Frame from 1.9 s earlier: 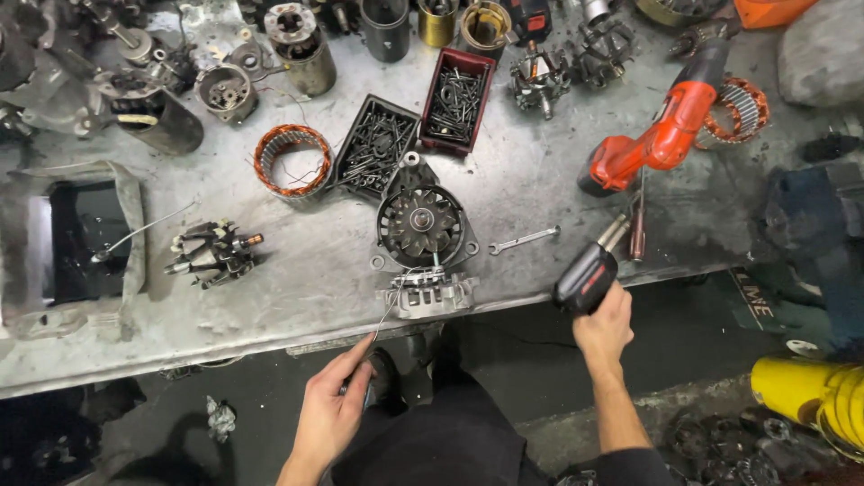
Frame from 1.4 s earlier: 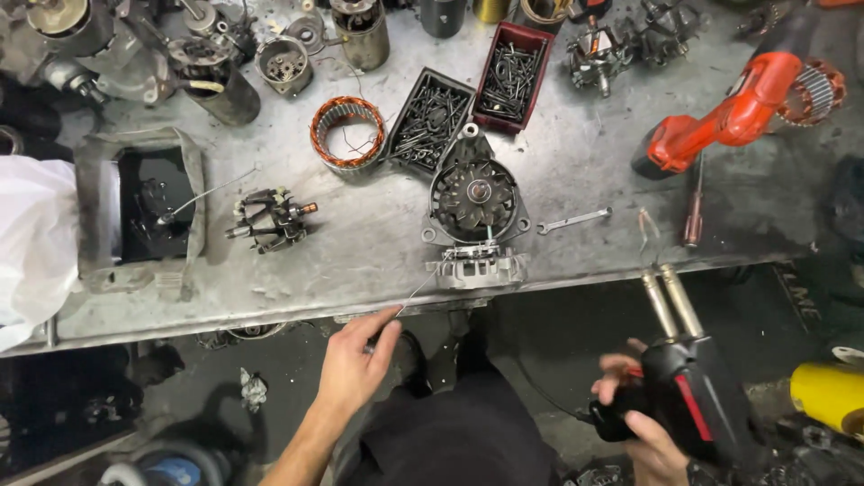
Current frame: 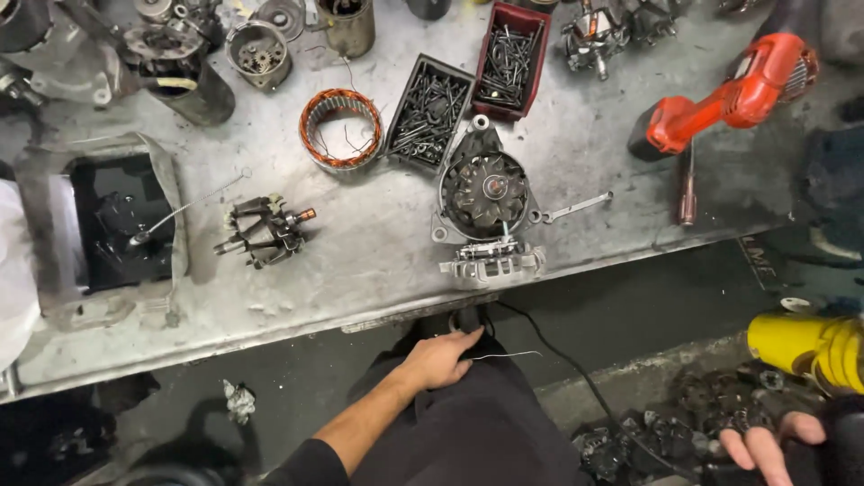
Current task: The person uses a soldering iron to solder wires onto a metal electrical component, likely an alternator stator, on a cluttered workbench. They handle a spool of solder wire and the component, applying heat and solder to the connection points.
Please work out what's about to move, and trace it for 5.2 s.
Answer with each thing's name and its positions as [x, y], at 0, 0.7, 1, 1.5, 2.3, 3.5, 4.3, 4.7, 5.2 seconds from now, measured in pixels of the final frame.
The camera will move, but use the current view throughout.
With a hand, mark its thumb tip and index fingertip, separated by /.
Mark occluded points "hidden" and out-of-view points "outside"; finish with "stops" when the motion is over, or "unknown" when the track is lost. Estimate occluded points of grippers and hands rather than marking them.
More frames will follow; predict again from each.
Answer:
black soldering gun: [817, 470] [699, 407] [695, 412] [683, 384] [683, 316] [666, 300] [672, 303] [667, 307] [663, 309]
solder wire: [483, 356] [422, 316] [419, 280] [432, 277] [432, 277] [432, 287] stops
left hand: [466, 365]/[480, 327] [413, 336]/[418, 322] [413, 306]/[413, 285] [418, 297]/[419, 279] [423, 298]/[423, 282] [426, 302]/[426, 286] stops
right hand: [800, 448]/[791, 404] [694, 457]/[658, 396] [701, 484]/[654, 372] [686, 439]/[629, 369] [689, 374]/[647, 327] [661, 354]/[636, 318] [669, 356]/[645, 305] [660, 359]/[631, 324] [657, 361]/[627, 319]

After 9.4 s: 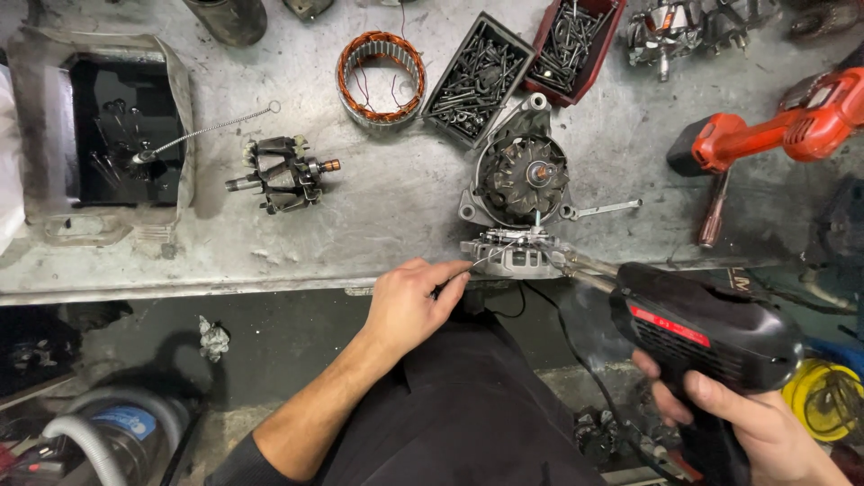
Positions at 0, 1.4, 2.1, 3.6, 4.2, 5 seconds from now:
black soldering gun: [702, 331] [711, 330] [707, 330] [684, 332] stops
solder wire: [475, 263] [485, 264] [479, 261] [455, 273] stops
left hand: [464, 279]/[467, 265] [472, 283]/[474, 268] [471, 278]/[472, 264] [448, 282]/[447, 271] stops
right hand: [695, 383]/[661, 340] [699, 386]/[671, 325] [692, 383]/[667, 328] [669, 385]/[644, 332] [669, 378]/[649, 329] [663, 384]/[640, 329]

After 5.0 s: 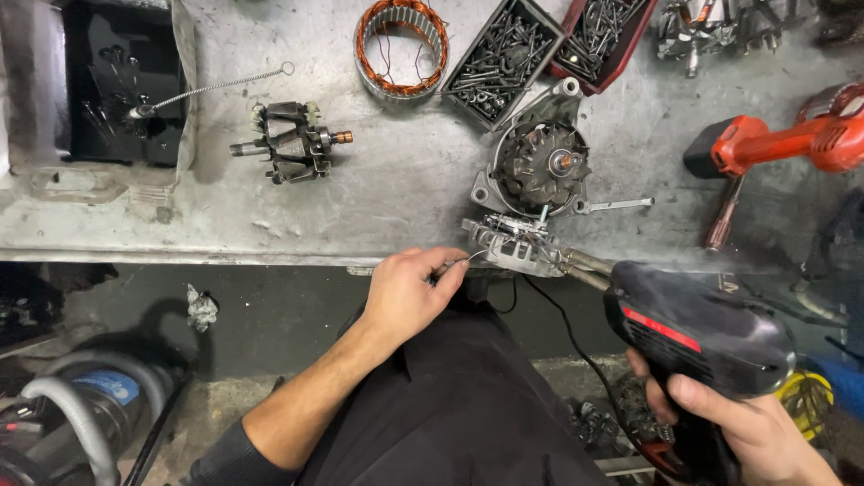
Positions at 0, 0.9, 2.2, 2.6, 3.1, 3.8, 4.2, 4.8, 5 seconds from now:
black soldering gun: [697, 333] [697, 335] [697, 334] [700, 336] [698, 334] [700, 340] [709, 347] [697, 344] [695, 344]
right hand: [673, 387]/[653, 329] [675, 392]/[653, 332] [676, 388]/[652, 331] [677, 391]/[660, 332] [678, 389]/[660, 333] [680, 397]/[656, 333] [679, 405]/[660, 352] [674, 402]/[652, 351] [671, 402]/[652, 350]

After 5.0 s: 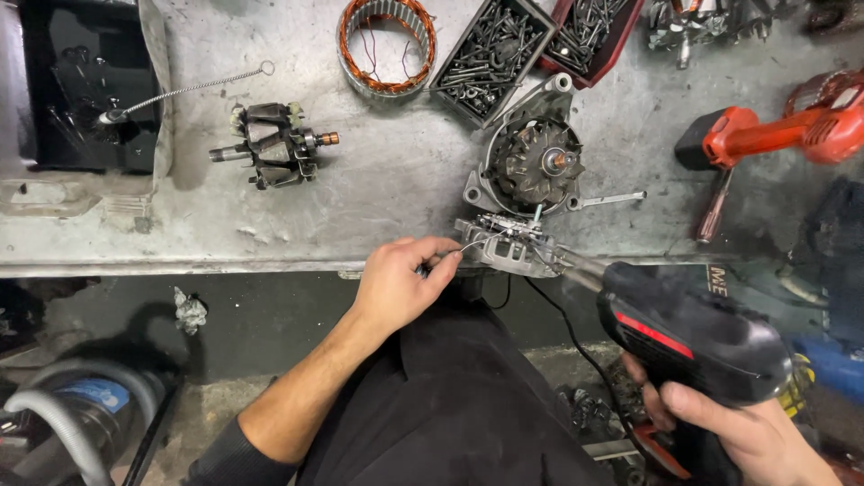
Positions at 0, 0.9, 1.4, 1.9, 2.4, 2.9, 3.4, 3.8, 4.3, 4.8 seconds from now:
black soldering gun: [691, 337] [694, 333] [696, 333] [716, 337] [699, 331] [696, 333] [712, 334] [706, 334] [697, 328] [699, 325]
right hand: [668, 395]/[648, 343] [673, 391]/[649, 337] [669, 389]/[647, 348] [689, 395]/[666, 336] [676, 389]/[653, 342] [668, 386]/[644, 345] [680, 387]/[654, 333] [683, 387]/[653, 331] [668, 386]/[643, 341] [671, 380]/[644, 334]

